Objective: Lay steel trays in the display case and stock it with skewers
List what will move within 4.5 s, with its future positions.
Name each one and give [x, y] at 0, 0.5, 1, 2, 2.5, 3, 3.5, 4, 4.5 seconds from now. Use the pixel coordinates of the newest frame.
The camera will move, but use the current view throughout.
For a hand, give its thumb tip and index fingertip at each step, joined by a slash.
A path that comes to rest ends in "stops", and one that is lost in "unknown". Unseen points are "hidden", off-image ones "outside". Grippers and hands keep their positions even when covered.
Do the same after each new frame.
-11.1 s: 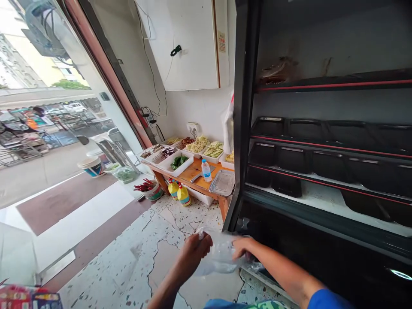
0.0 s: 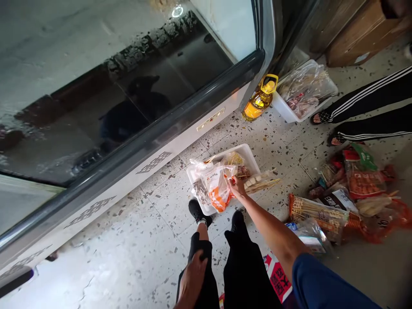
orange-printed bag of skewers: [218, 186] [219, 187] [189, 246] hidden hidden hidden hidden hidden hidden
left hand: [209, 248]/[205, 238] [214, 205]/[217, 208] [150, 262]/[167, 264] unknown
right hand: [229, 178]/[230, 183] [215, 219]/[210, 221] [224, 212]/[208, 221] unknown

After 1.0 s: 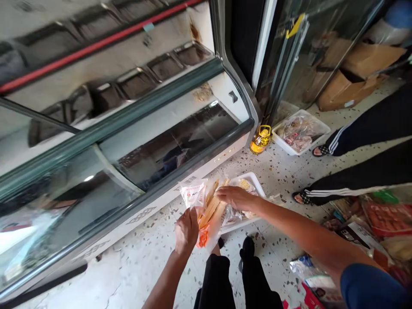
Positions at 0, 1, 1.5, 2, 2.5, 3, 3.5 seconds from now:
orange-printed bag of skewers: [206, 213] hidden hidden outside outside hidden outside
right hand: [223, 202]/[215, 205] outside outside outside/[3, 163] [9, 130]/[19, 119] unknown

